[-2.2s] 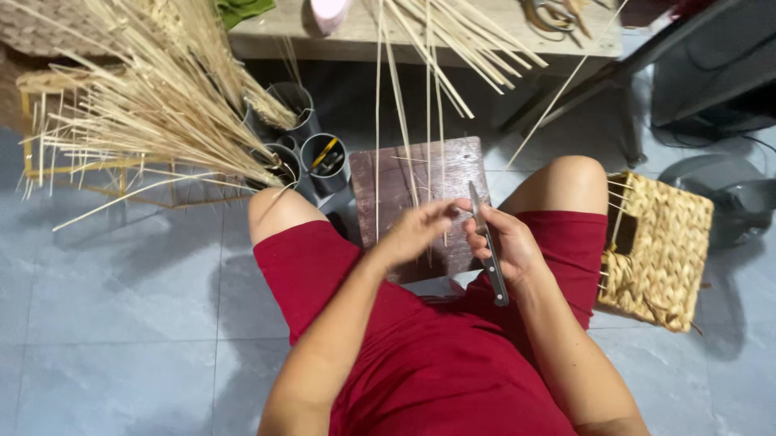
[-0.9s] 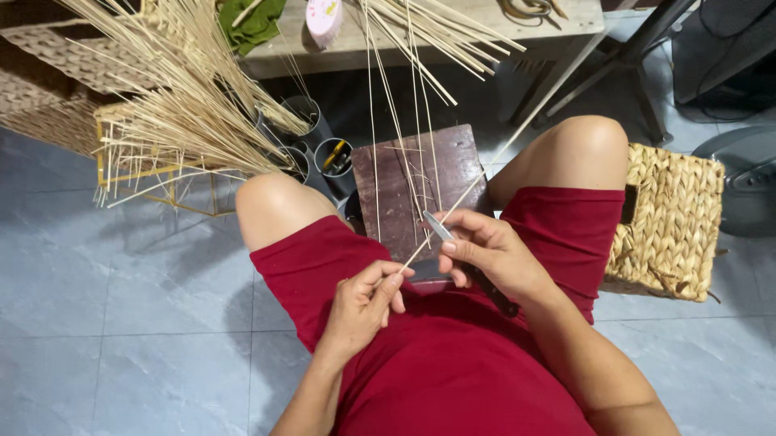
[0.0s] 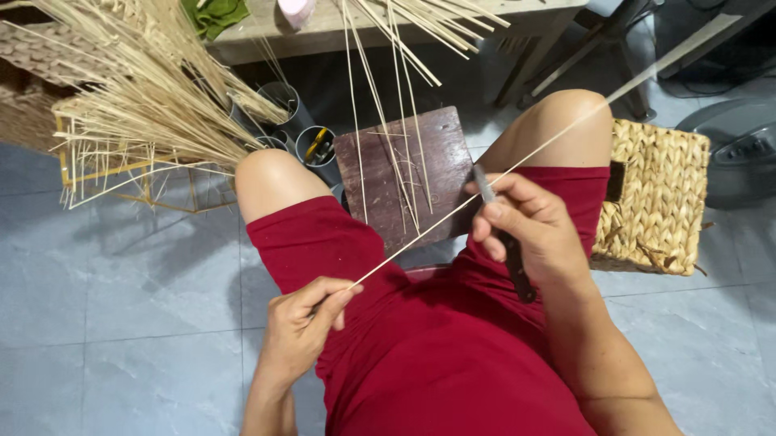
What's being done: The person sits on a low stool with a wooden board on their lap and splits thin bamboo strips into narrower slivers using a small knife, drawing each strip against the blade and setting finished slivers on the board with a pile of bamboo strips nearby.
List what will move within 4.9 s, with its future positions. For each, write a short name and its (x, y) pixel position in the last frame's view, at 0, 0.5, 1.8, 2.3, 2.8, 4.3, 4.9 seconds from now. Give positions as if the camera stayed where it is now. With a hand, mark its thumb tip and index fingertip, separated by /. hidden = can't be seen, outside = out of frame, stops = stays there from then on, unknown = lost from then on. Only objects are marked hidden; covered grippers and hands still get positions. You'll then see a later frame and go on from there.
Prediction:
small black-handled knife: (503, 234) (565, 214) (610, 209) (456, 268) (498, 243) (451, 270) (492, 250)
thin bamboo strip: (503, 176) (506, 198) (437, 153) (478, 182) (457, 217) (473, 185) (480, 191)
left hand: (347, 291)/(354, 286) (319, 316)/(329, 311) (326, 284)/(340, 280) (384, 273)/(396, 269) (362, 288)/(373, 286) (404, 260)/(409, 261) (392, 270)/(398, 270)
right hand: (492, 207)/(477, 191) (564, 179)/(549, 164) (634, 159)/(618, 148) (436, 251)/(413, 233) (487, 215)/(466, 199) (435, 253)/(414, 239) (478, 217)/(457, 203)

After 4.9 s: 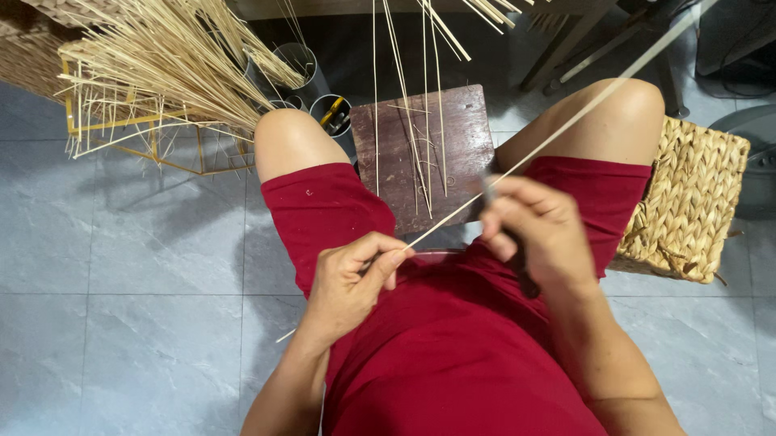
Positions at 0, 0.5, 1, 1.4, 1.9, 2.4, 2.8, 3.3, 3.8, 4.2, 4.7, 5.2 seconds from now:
small black-handled knife: (509, 240) (473, 257) (510, 243) (462, 257) (472, 254) (535, 213) (466, 254) (493, 241) (476, 256) (507, 234) (469, 253) (491, 254)
thin bamboo strip: (503, 177) (502, 169) (492, 161) (496, 166) (504, 161) (503, 177) (504, 158) (507, 164) (520, 150) (520, 158) (516, 153) (516, 151)
right hand: (498, 204)/(477, 187) (456, 234)/(435, 214) (501, 209)/(485, 173) (450, 240)/(425, 225) (457, 232)/(433, 219) (533, 177)/(513, 157) (451, 234)/(429, 215) (482, 215)/(464, 197) (464, 231)/(444, 200) (493, 201)/(475, 179) (452, 233)/(431, 219) (475, 223)/(452, 196)

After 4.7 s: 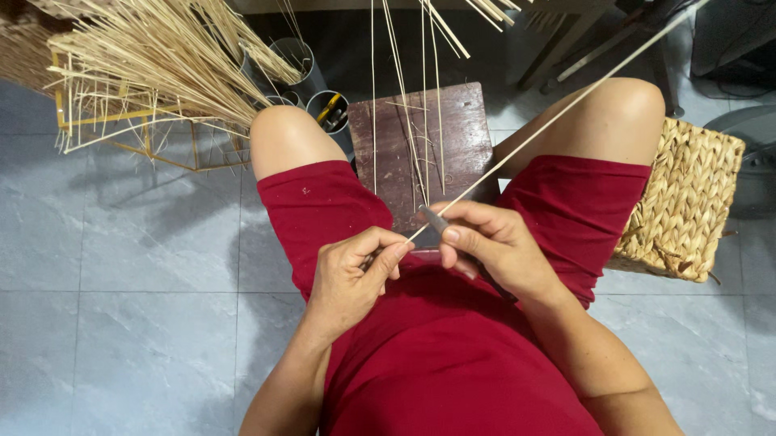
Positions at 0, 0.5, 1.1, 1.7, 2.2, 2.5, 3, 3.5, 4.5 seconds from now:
small black-handled knife: (467, 252) (489, 252) (489, 243) (462, 253) (475, 245) (481, 241) (497, 237) (534, 222) (497, 247)
left hand: (405, 246)/(408, 248) (404, 246)/(409, 246) (402, 248)/(403, 248) (408, 241)/(409, 236) (404, 247)/(403, 250) (403, 250)/(402, 252) (404, 255)/(403, 257) (399, 263)/(398, 267) (392, 243)/(399, 245)
right hand: (450, 231)/(429, 217) (473, 222)/(451, 195) (473, 214)/(454, 201) (444, 231)/(422, 214) (459, 220)/(437, 203) (468, 216)/(448, 199) (483, 208)/(464, 193) (526, 178)/(510, 162) (477, 220)/(459, 186)

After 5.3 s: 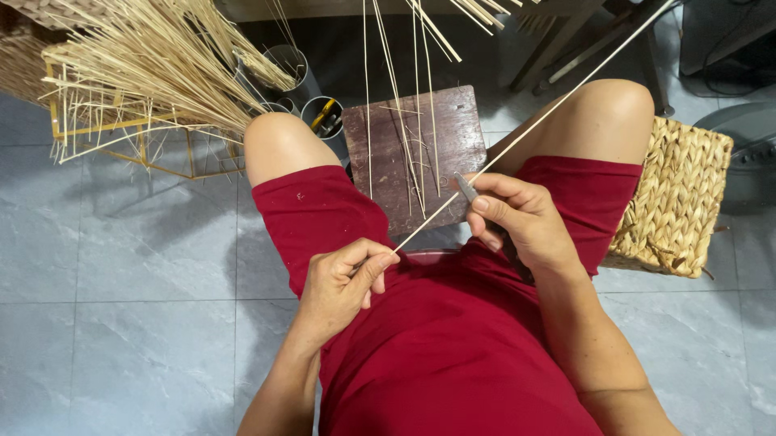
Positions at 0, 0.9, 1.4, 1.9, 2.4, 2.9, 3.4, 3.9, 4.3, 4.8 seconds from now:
small black-handled knife: (493, 229) (473, 244) (522, 210) (483, 237) (476, 235) (475, 239) (485, 231) (492, 219) (463, 241) (502, 212)
thin bamboo strip: (503, 153) (484, 151) (510, 150) (502, 147) (489, 153) (484, 152) (496, 150) (472, 171) (466, 160) (472, 176)
left hand: (389, 257)/(395, 260) (396, 247)/(404, 247) (390, 249)/(397, 251) (396, 241)/(402, 244) (400, 243)/(405, 245) (389, 246)/(395, 249) (367, 254)/(374, 257) (338, 248)/(320, 206) (376, 245)/(380, 216) (368, 262)/(381, 257)
right hand: (480, 202)/(462, 184) (451, 219)/(433, 202) (512, 176)/(495, 152) (465, 210)/(447, 189) (462, 210)/(445, 192) (455, 209)/(439, 195) (469, 199)/(452, 182) (480, 187)/(463, 169) (445, 205)/(427, 191) (494, 178)/(480, 161)

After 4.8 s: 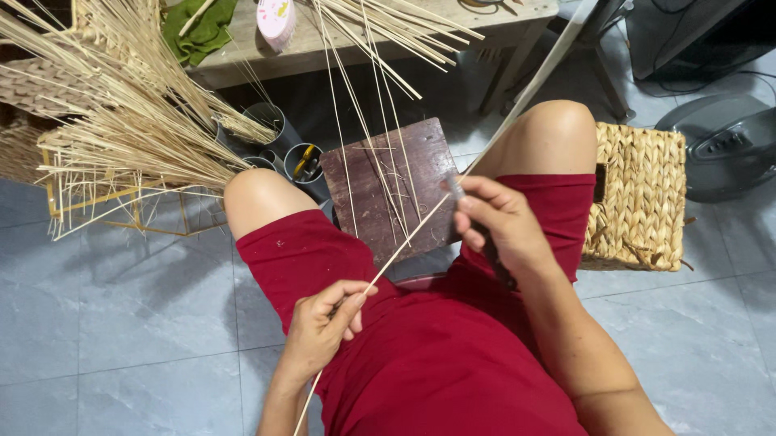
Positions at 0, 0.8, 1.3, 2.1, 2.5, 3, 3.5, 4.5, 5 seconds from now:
small black-handled knife: (479, 231) (574, 193) (542, 141) (504, 178) (498, 180) (486, 174) (420, 225) (480, 197) (566, 161)
thin bamboo strip: (443, 202) (437, 231) (369, 166) (418, 114) stops
thin bamboo strip: (392, 103) (392, 103) (392, 103) (392, 103) (393, 109) (380, 117) (401, 149) (402, 202) (342, 224)
left hand: (359, 296)/(371, 290) (291, 342)/(305, 336) (367, 195)/(372, 186) (411, 156)/(398, 153) (403, 160)/(399, 166) (382, 166)/(386, 165) (377, 233)/(383, 230) (335, 267)/(341, 260) (298, 279)/(303, 272)
right hand: (466, 201)/(451, 186) (586, 147)/(576, 128) (555, 98)/(541, 78) (506, 141)/(490, 132) (498, 144)/(483, 134) (484, 136)/(468, 127) (402, 206)/(383, 189) (472, 166)/(455, 152) (577, 122)/(570, 101)

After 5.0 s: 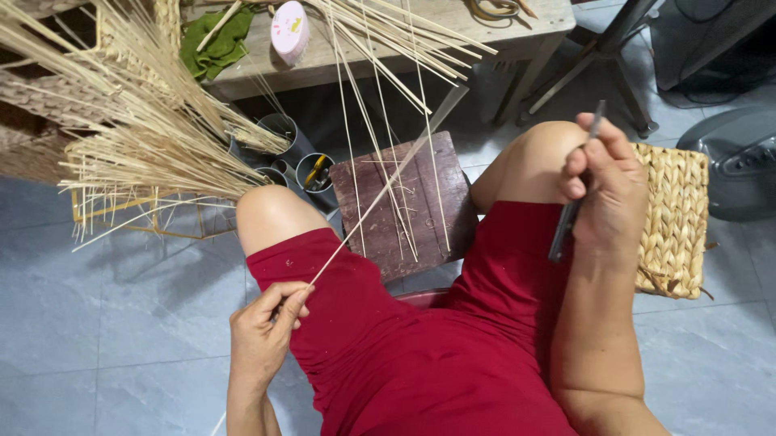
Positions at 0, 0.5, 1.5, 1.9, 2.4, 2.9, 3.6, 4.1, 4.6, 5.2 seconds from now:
small black-handled knife: (577, 182) (469, 226) (464, 214) (475, 206) (465, 225) (443, 225) (430, 264) (527, 192) (443, 253) (512, 206)
thin bamboo strip: (343, 243) (355, 246) (349, 262) (350, 261) (355, 234) (362, 244) (390, 230) (382, 246) (395, 230) (374, 267)
left hand: (303, 291)/(308, 285) (323, 286)/(325, 278) (318, 294)/(317, 283) (317, 295)/(316, 285) (326, 282)/(325, 273) (335, 286)/(332, 276) (364, 283)/(372, 278) (351, 294)/(359, 290) (362, 284)/(370, 281) (324, 309)/(335, 307)
right hand: (589, 142)/(583, 121) (447, 218)/(451, 152) (465, 214)/(459, 157) (472, 198)/(459, 164) (460, 221)/(456, 162) (441, 217)/(423, 184) (407, 252)/(387, 230) (530, 155)/(519, 132) (424, 234)/(406, 216) (510, 174)/(496, 156)

